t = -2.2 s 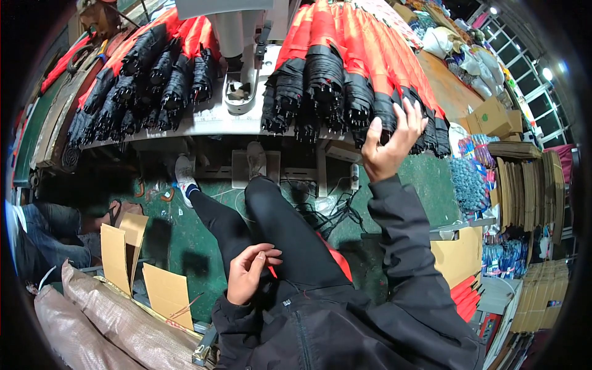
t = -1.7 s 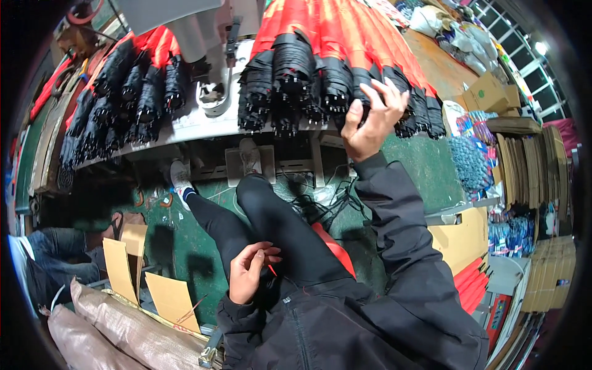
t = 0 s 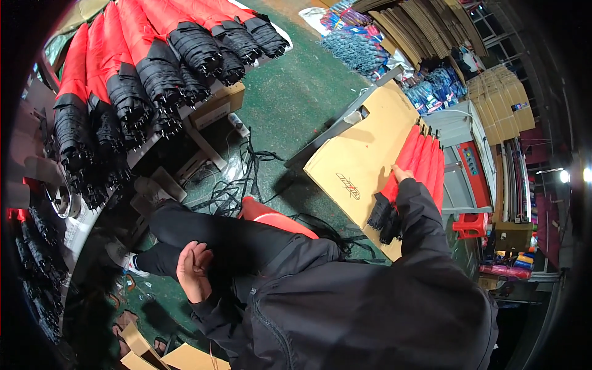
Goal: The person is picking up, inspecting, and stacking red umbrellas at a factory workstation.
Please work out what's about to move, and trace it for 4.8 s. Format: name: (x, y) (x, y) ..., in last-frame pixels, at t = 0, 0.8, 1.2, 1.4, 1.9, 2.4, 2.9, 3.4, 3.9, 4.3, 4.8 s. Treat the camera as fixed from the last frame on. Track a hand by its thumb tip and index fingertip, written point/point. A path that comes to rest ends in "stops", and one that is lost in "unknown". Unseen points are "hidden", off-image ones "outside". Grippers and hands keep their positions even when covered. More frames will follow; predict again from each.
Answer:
pair of red umbrellas with black trim: (401, 173) (374, 176) (380, 174) (384, 169) (374, 176) (409, 150) (326, 40) (137, 363) (108, 283) (104, 270) (114, 219)
left hand: (188, 252)/(193, 242) (185, 254)/(191, 244) (182, 255)/(188, 248) (180, 261)/(186, 251) (182, 260)/(188, 250) (190, 251)/(194, 241) (208, 295)/(192, 277) (172, 350)/(152, 353) (194, 324)/(165, 317) (207, 309)/(174, 297) (216, 291)/(167, 300)
right hand: (392, 165)/(403, 174) (386, 177)/(397, 183) (388, 179)/(399, 188) (392, 168)/(394, 174) (375, 182)/(394, 188) (377, 141)/(379, 143) (269, 174)/(307, 96) (202, 340)/(147, 333) (139, 356)/(112, 327) (160, 349)/(126, 329) (134, 322)/(111, 295)

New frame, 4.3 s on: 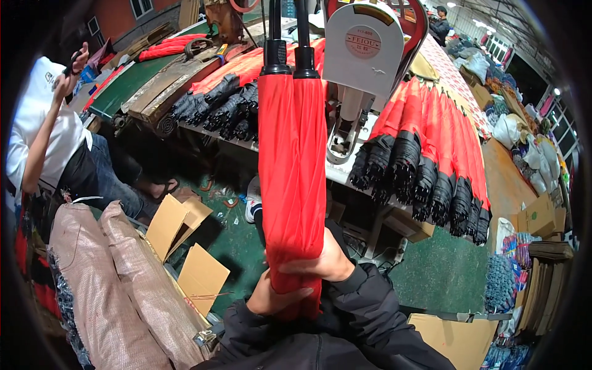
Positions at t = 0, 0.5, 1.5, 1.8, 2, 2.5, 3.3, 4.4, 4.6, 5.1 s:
pair of red umbrellas with black trim: (293, 194) (328, 209) (274, 185) (244, 200) (234, 228) (253, 255) (295, 259) (299, 258) stops
left hand: (309, 293)/(301, 263) (324, 294)/(295, 257) (305, 290)/(287, 266) (263, 313)/(246, 275) (244, 337)/(229, 300) (254, 366)/(249, 330) (270, 362)/(265, 319) (264, 367)/(264, 327) (270, 364)/(269, 324) (276, 359)/(274, 317)
right hand: (286, 264)/(281, 229) (317, 242)/(304, 212) (276, 230)/(268, 198) (240, 214)/(233, 190) (226, 240)/(215, 213) (242, 250)/(240, 233) (295, 236)/(289, 229) (296, 241)/(292, 232) (301, 239)/(298, 230) (304, 236)/(300, 228)

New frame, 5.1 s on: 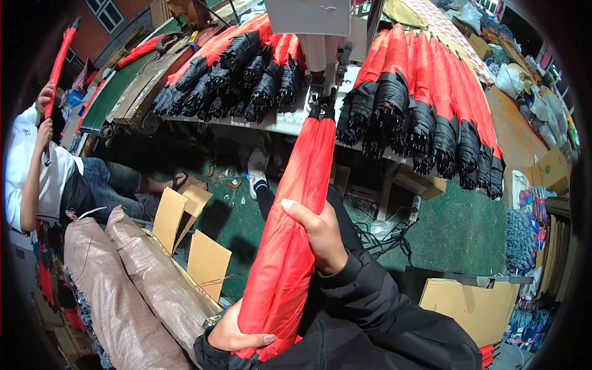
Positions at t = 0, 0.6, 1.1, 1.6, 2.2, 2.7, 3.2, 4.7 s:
pair of red umbrellas with black trim: (291, 231) (292, 230) (291, 241) (334, 220) (445, 180) (435, 81) (429, 83) (429, 83)
left hand: (275, 341)/(273, 294) (276, 338)/(273, 292) (273, 349)/(272, 304) (278, 343)/(286, 296) (297, 276)/(314, 234) (302, 252)/(312, 247) (298, 250)/(305, 247) (302, 234)/(306, 232)
right hand: (290, 203)/(287, 195) (292, 202)/(288, 192) (281, 234)/(286, 217) (297, 280)/(310, 238) (465, 148)/(448, 137) (442, 78)/(444, 76) (440, 137)/(467, 119) (432, 367)/outside

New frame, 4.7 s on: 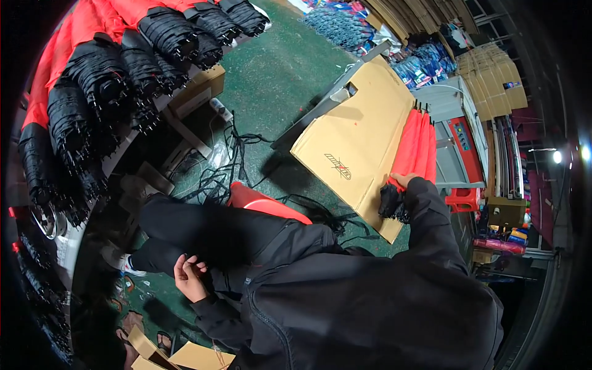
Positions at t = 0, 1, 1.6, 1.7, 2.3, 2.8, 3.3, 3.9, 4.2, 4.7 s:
pair of red umbrellas with black trim: (405, 162) (373, 163) (386, 169) (393, 167) (396, 14) outside (125, 369) (103, 308) stops
left hand: (183, 261)/(183, 254) (191, 260)/(190, 253) (195, 254)/(191, 245) (196, 254)/(192, 246) (195, 281)/(170, 260) (176, 343)/(145, 367) (194, 345)/(158, 354) (199, 319)/(162, 307) (197, 318)/(168, 306) (191, 309)/(168, 300)
right hand: (391, 173)/(407, 178) (367, 163)/(389, 162) (365, 128)/(355, 135) (361, 116)/(354, 125) (335, 118)/(349, 53) (198, 335)/(154, 330) outside/(122, 361) (153, 351)/(135, 334) (163, 340)/(142, 326) (169, 341)/(147, 330)

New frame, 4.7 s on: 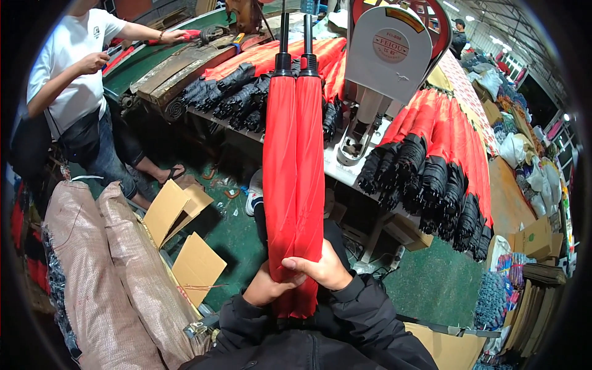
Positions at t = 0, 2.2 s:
pair of red umbrellas with black trim: (294, 194) (254, 285)
left hand: (303, 280)/(300, 257) outside/(236, 343)
right hand: (287, 262)/(284, 239) (244, 264)/(245, 263)

